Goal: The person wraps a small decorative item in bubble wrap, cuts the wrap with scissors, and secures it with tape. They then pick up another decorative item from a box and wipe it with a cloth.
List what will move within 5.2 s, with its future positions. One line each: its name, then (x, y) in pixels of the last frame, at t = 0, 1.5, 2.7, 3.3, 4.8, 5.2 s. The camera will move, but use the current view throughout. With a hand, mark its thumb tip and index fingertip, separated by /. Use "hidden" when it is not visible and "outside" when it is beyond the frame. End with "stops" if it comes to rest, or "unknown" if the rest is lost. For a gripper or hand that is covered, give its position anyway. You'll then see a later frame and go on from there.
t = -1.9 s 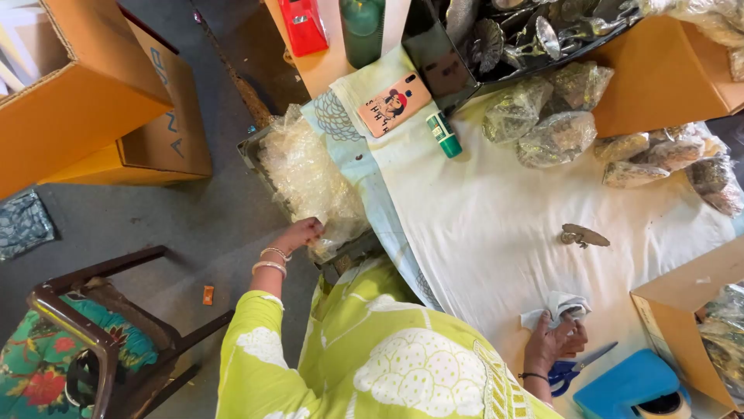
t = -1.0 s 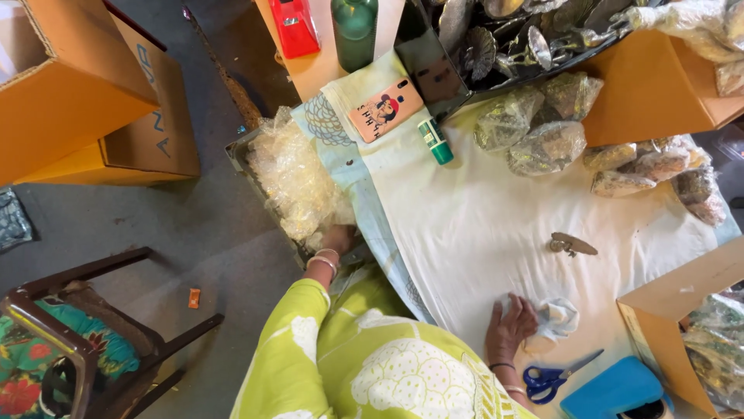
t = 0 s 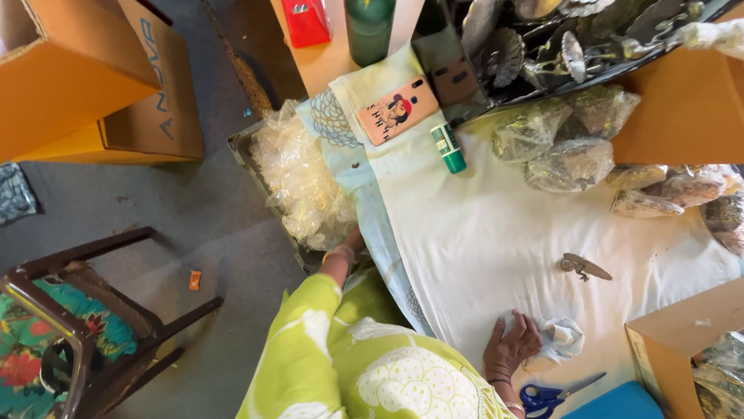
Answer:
clear bubble wrap piece: hidden (340, 237) (378, 258) (448, 270) (514, 274) (502, 270)
clear bubble wrap piece: hidden hidden (453, 234) (521, 258) (554, 311) (554, 309)
left hand: (372, 219)/(380, 220) (331, 244)/(335, 233) (335, 233)/(334, 238) (419, 253)/(408, 248) (505, 251)/(502, 246) (517, 311)/(543, 309)
right hand: (499, 319)/(513, 311) (477, 293)/(479, 287) (465, 240)/(466, 237) (527, 260)/(534, 252) (506, 310)/(544, 303) (507, 307)/(541, 299)

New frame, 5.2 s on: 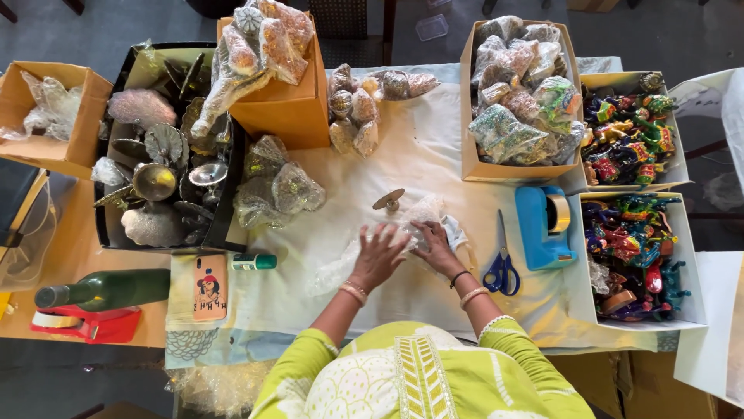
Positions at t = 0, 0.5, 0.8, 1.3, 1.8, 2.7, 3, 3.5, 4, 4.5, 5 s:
clear bubble wrap piece: (355, 258) (367, 241) (355, 243) (393, 279) (376, 283) (385, 276) (385, 276) (385, 276) (385, 276) (385, 277) (392, 267)
clear bubble wrap piece: (423, 214) (421, 214) (421, 215) (423, 227) (430, 220) (433, 224) (437, 223) (437, 219) (463, 224) (473, 225) (463, 231)
left hand: (403, 253)/(404, 234) (357, 233)/(356, 233) (328, 229)/(330, 231) (380, 283)/(387, 287) (385, 285)/(396, 278) (395, 298)/(398, 255) (396, 299)/(396, 255) (408, 279)/(410, 248) (411, 282)/(414, 251) (388, 256)/(383, 229) (382, 242)/(381, 230)
right hand: (410, 252)/(411, 222) (412, 252)/(411, 223) (414, 255)/(411, 221) (450, 246)/(432, 228) (409, 240)/(407, 225) (451, 206)/(456, 209) (457, 205)/(462, 209) (417, 233)/(426, 212) (460, 213)/(459, 212) (485, 206)/(491, 189) (412, 255)/(417, 234)

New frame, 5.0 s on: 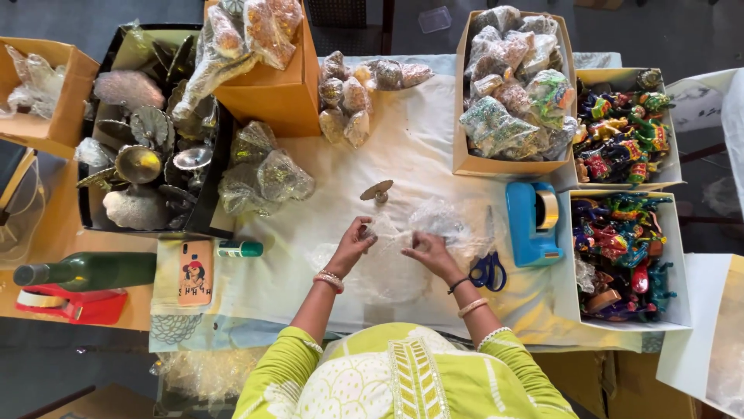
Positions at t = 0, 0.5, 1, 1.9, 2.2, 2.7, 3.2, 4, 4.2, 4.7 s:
clear bubble wrap piece: (384, 262) (391, 245) (388, 233) (229, 312) (256, 346) hidden hidden hidden hidden hidden
clear bubble wrap piece: (456, 228) (456, 228) (463, 230) (477, 185) (462, 188) (479, 222) (482, 217) (429, 228) (428, 223) (404, 225)
left hand: (375, 237)/(374, 225) (360, 247)/(354, 224) (345, 232)/(339, 221) (205, 336)/(202, 329) (276, 352)/(274, 344) (312, 349)/(313, 339) (319, 372)/(322, 379) (404, 238)/(417, 235) (394, 219)/(407, 224) (367, 226)/(372, 228)
right hand: (404, 250)/(410, 229) (430, 220)/(426, 227) (436, 218)/(433, 223) (478, 200)/(486, 191) (466, 203)/(473, 197) (500, 221)/(492, 211) (499, 227)/(477, 211) (447, 246)/(440, 240) (464, 219)/(457, 221) (451, 207)/(444, 207)

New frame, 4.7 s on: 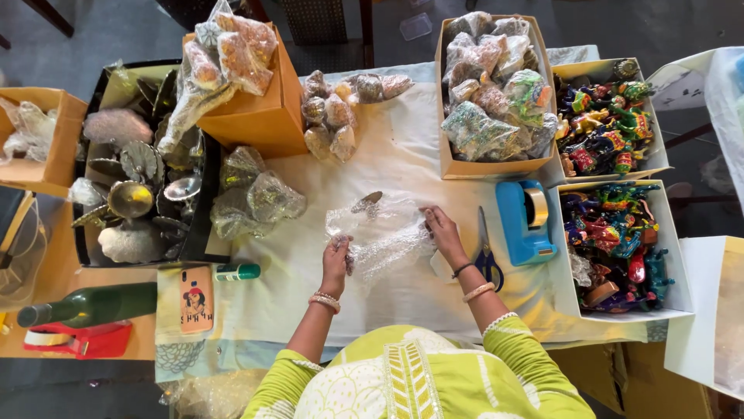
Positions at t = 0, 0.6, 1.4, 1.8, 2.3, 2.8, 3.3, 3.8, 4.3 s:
clear bubble wrap piece: (381, 233) (366, 245) (382, 246) (388, 242) (390, 242) (396, 246) (385, 255) (378, 251) (378, 251)
left hand: (345, 238)/(351, 239) (331, 247)/(326, 242) (342, 249)/(330, 244) (349, 255)/(342, 235) (351, 257)/(339, 231) (346, 262)/(346, 237) (346, 266)/(335, 236) (348, 262)/(339, 230) (334, 259)/(329, 235)
right hand: (426, 211)/(419, 211) (409, 235)/(416, 215) (347, 252)/(344, 243) (346, 247)/(348, 241) (346, 253)/(349, 243) (362, 237)/(361, 236) (432, 217)/(431, 219) (552, 269)/(552, 270) (525, 258)/(543, 252)

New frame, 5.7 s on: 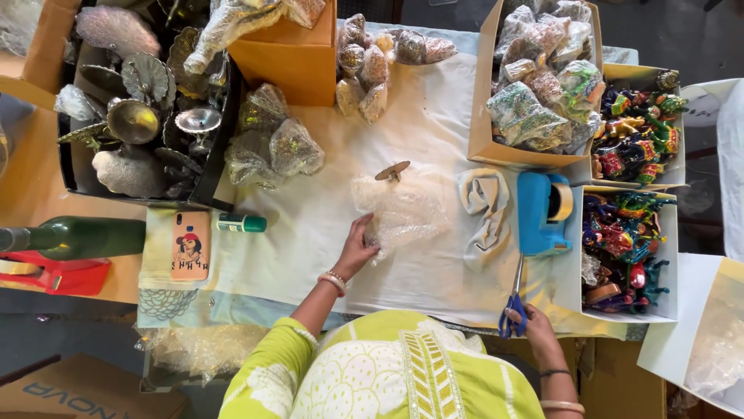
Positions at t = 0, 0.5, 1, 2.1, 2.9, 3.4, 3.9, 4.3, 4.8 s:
blue-handled scissors: (514, 303) (438, 273) (433, 264) (427, 292) (404, 285) (398, 275) stops
clear bubble wrap piece: (401, 212) (400, 210) (395, 209) (390, 202) stops
left hand: (377, 248)/(373, 214) (376, 247)/(372, 218) (375, 251)/(369, 220) (373, 248)/(365, 215) (375, 250)/(363, 214) (376, 254)/(365, 216) (376, 255)/(359, 217) stops
right hand: (506, 311)/(510, 310) (443, 291)/(448, 272) (441, 291)/(450, 269) (427, 314)/(423, 299) (405, 303)/(401, 298) (399, 289)/(397, 288) (397, 281)/(391, 285) (400, 287)/(401, 289) (399, 283)/(396, 285)

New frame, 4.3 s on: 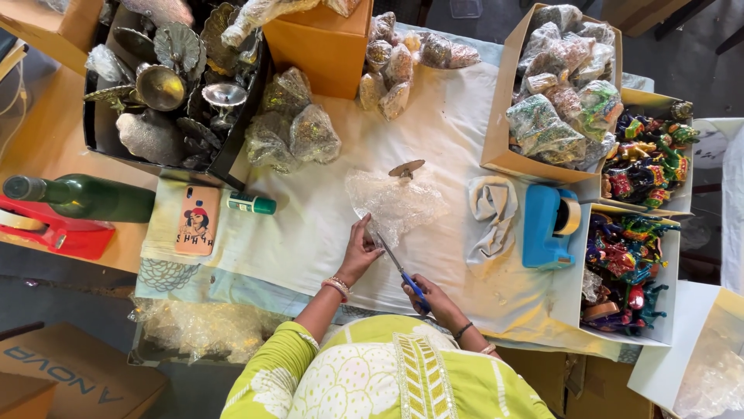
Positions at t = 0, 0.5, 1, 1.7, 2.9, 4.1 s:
blue-handled scissors: (403, 274) (402, 270) (400, 267) (396, 262) (387, 243) (385, 246)
left hand: (384, 253)/(371, 212) (383, 253)/(369, 213) (384, 248)/(372, 216) (376, 239)/(366, 212) (378, 245)/(360, 208) (367, 233)/(351, 199)
right hand: (405, 287)/(405, 290) (406, 282)/(402, 284) (401, 279)/(405, 283) (396, 273)/(400, 277) (387, 251)/(390, 254) (389, 258)/(384, 258)

